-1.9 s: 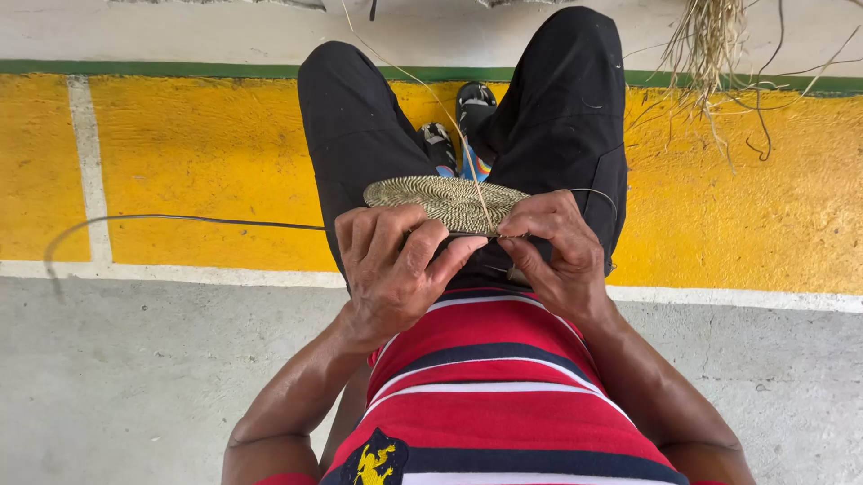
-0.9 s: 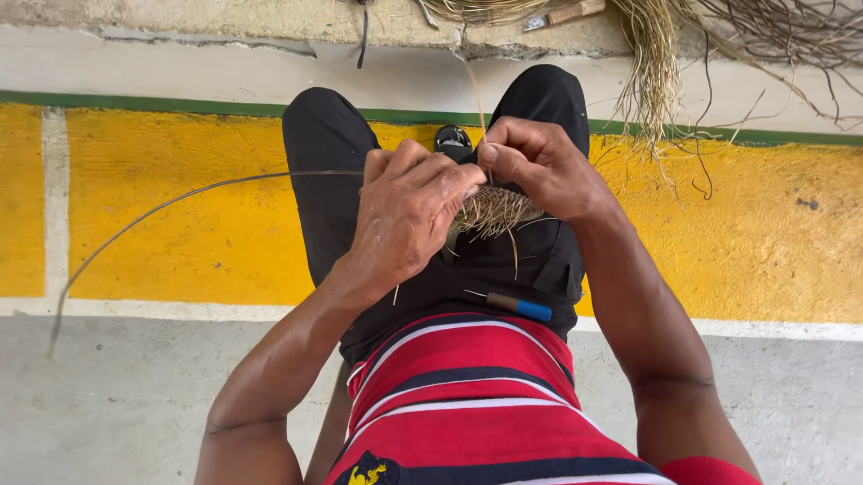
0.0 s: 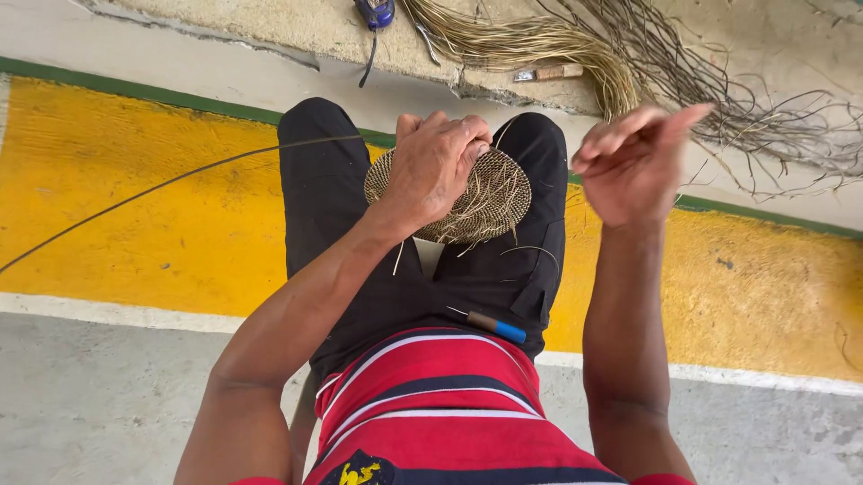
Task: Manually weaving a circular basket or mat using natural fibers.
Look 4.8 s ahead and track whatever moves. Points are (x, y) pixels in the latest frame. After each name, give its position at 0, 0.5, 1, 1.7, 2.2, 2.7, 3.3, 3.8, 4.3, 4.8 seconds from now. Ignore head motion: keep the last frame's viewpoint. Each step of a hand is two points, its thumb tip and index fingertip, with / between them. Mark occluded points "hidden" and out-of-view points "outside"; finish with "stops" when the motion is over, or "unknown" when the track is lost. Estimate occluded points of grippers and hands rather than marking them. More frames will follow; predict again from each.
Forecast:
round woven fiber basket: (458, 199) (454, 208) (454, 205) (454, 203) (452, 204) (456, 206) (457, 206) (462, 209) (467, 217) (472, 228)
pale weaving fiber strand: (506, 128) (512, 270) (476, 108) (522, 151) (502, 118) (508, 121) (509, 123) (519, 126) (544, 136) (563, 181)
long dark core strand: (189, 172) (178, 170) (208, 181) (196, 177) (191, 165) (191, 164) (189, 162) (200, 157) (218, 136) (255, 128)
left hand: (488, 145)/(486, 143) (502, 148)/(497, 141) (492, 146)/(491, 144) (492, 136)/(472, 149) (474, 150)/(491, 141) (478, 155)/(495, 145) (482, 161)/(495, 146) (479, 171)/(494, 149) (476, 200)/(499, 173) (482, 219)/(518, 191)
right hand: (670, 114)/(632, 121) (500, 161)/(491, 165) (573, 185)/(555, 184) (681, 218)/(705, 192) (517, 166)/(528, 168) (503, 167)/(511, 167) (498, 176)/(502, 173) (497, 177)/(503, 172) (513, 187)/(515, 177) (556, 75)/(555, 96)

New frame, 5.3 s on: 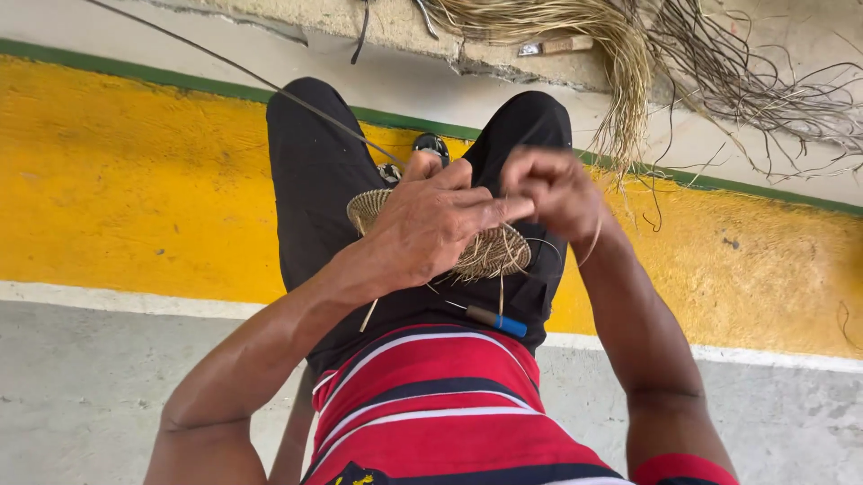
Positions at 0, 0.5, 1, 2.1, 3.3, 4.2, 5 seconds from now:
round woven fiber basket: (461, 245) (468, 244) (479, 246) (462, 238) (484, 245) (472, 246) (471, 249)
pale weaving fiber strand: (593, 242) (589, 249) (530, 162) (525, 137) (556, 119) (526, 151) (557, 162)
long dark core strand: (229, 62) (223, 123) (213, 135) (209, 175) (240, 97) (211, 144) (214, 121)
left hand: (482, 226)/(530, 203) (495, 222)/(493, 213) (502, 233)/(506, 220) (493, 204)/(485, 196) (500, 224)/(506, 220) (480, 234)/(512, 218) (490, 236)/(519, 223)
right hand: (509, 192)/(511, 194) (549, 168)/(534, 165) (612, 46)/(598, 32) (502, 222)/(519, 222) (539, 191)/(527, 215) (530, 154)/(510, 179) (534, 168)/(527, 195)

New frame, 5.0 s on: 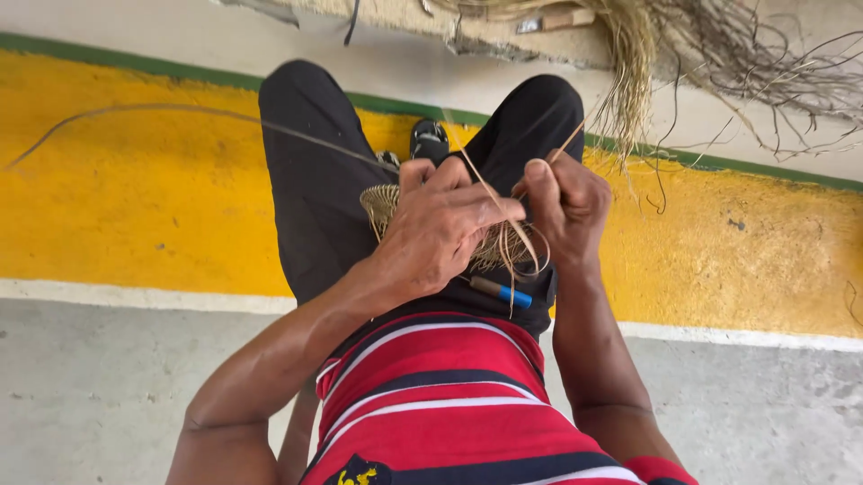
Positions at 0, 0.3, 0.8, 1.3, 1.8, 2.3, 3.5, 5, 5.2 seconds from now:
pale weaving fiber strand: (560, 148) (532, 135) (529, 250) (511, 215) (549, 245) (550, 94) (523, 138) (540, 126) (515, 123)
long dark core strand: (202, 110) (202, 100) (183, 131) (177, 138) (196, 187) (210, 165) (189, 149) (240, 166) (233, 166)
left hand: (491, 226)/(520, 212) (491, 227)/(523, 218) (483, 217)/(516, 196) (484, 206)/(525, 187) (485, 206)/(511, 193) (489, 188)/(522, 177) (493, 168)/(493, 163) (501, 194)/(525, 190) (502, 195)/(528, 192)
right hand: (536, 155)/(528, 183) outside/(584, 48) (715, 192)/(750, 122) (509, 196)/(503, 189) (530, 169)/(518, 162) (631, 15)/(628, 21) (557, 191)/(572, 187) (518, 154)/(510, 164) (554, 12)/(543, 29)

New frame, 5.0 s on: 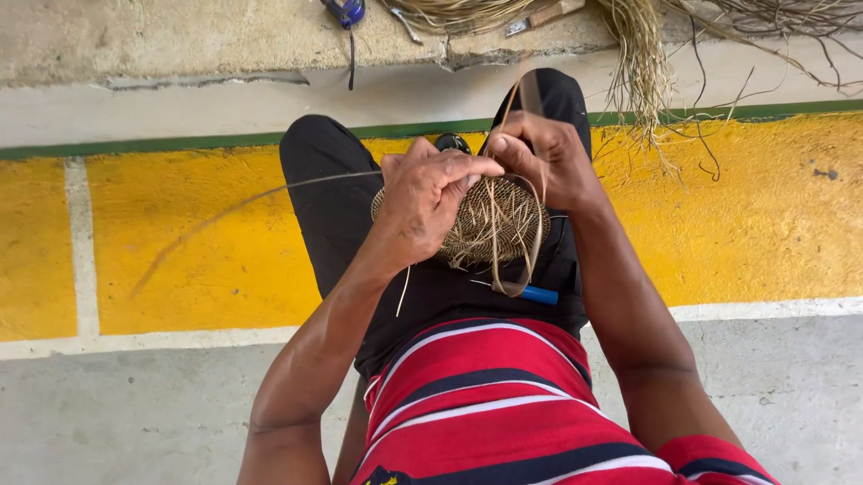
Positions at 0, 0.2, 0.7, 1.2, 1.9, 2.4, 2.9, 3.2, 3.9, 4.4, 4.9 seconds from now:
round woven fiber basket: (468, 218) (468, 222) (463, 220) (462, 219) (457, 229) (446, 225) (456, 226) (453, 221) (457, 222) (467, 219) (471, 221)
pale weaving fiber strand: (510, 108) (498, 111) (497, 146) (521, 111) (500, 117) (550, 193) (496, 111) (493, 128) (490, 131) (533, 113) (499, 159)
long dark core strand: (243, 203) (238, 205) (232, 197) (230, 203) (262, 172) (267, 148) (212, 161) (217, 199) (214, 175) (228, 191) (240, 181)
left hand: (479, 180)/(500, 170) (481, 181)/(503, 171) (481, 181)/(501, 170) (472, 178)/(492, 163) (482, 180)/(497, 178) (489, 174)/(507, 177) (488, 171)/(503, 168) (477, 171)/(483, 161) (474, 168)/(472, 164) (475, 173)/(477, 170) (482, 187)/(502, 177)
right hand: (494, 139)/(492, 150) outside/(502, 16) (507, 87)/(496, 109) outside (520, 26)/(515, 43) (527, 95)/(522, 110) outside (534, 188)/(550, 176) (491, 182)/(498, 177) (499, 144)/(488, 138) (520, 161)/(510, 158)

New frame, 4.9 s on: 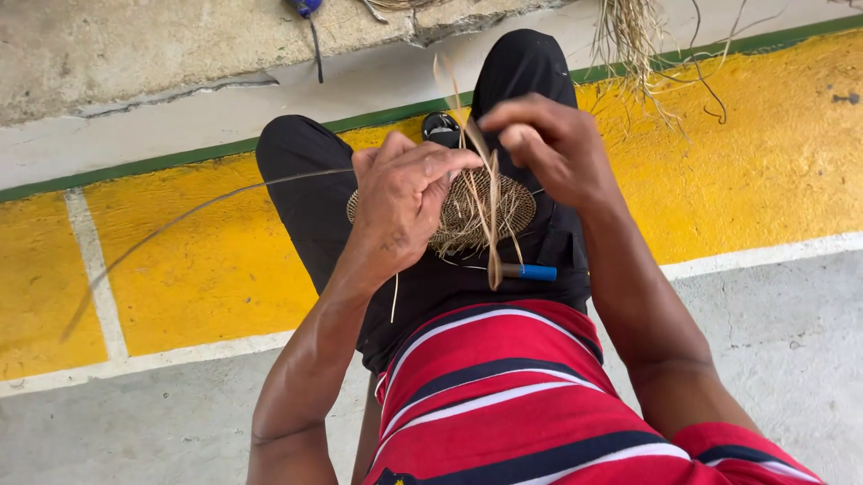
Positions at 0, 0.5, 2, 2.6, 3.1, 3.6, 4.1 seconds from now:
pale weaving fiber strand: (479, 141) (466, 104) (487, 130) (512, 80) (493, 84) (471, 88) (471, 85)
long dark core strand: (209, 202) (208, 203) (193, 208) (172, 214) (188, 214) (205, 241) (197, 236)
left hand: (461, 174)/(479, 161) (461, 172)/(482, 162) (466, 167)/(475, 160) (463, 177)/(483, 164) (463, 161)/(482, 148) (452, 154)/(462, 132) (452, 155)/(461, 134)
right hand: (500, 141)/(491, 139) (475, 24)/(466, 36) (547, 23)/(513, 14) (482, 129)/(476, 144) unknown

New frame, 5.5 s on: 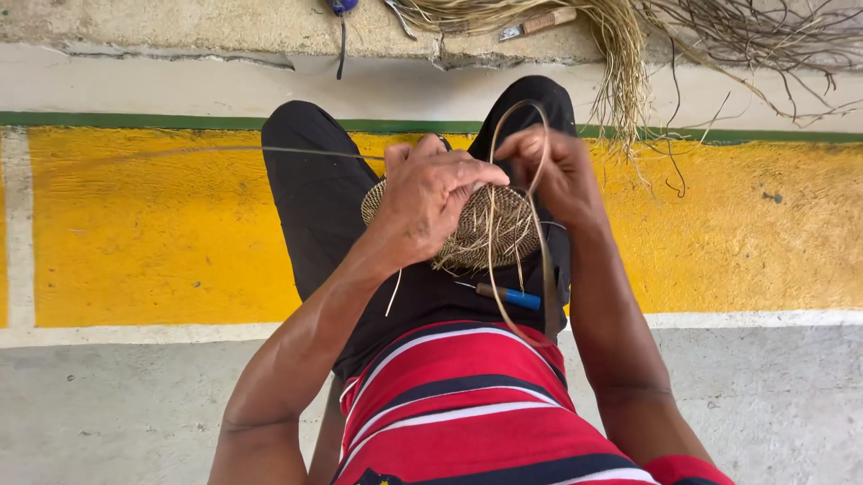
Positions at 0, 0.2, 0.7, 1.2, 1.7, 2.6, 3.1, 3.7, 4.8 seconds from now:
pale weaving fiber strand: (519, 108) (517, 94) (536, 118) (493, 145) (504, 132) (478, 128) (497, 111) (488, 116) (500, 119)
long dark core strand: (222, 148) (216, 173) (197, 149) (191, 163) (192, 159) (241, 171) (208, 191) (195, 187) (197, 198)
left hand: (477, 191)/(506, 182) (478, 192)/(508, 184) (481, 179)/(502, 175) (481, 180)/(502, 175) (483, 188)/(502, 176) (477, 194)/(503, 185) (478, 174)/(497, 167) (471, 172)/(478, 163) (472, 174)/(471, 173)
right hand: (526, 142)/(508, 159) (501, 121)/(507, 147) (504, 141)/(499, 148) (506, 96)/(496, 94) outside (492, 154)/(485, 154) outside (510, 174)/(523, 150) (489, 188)/(497, 178)

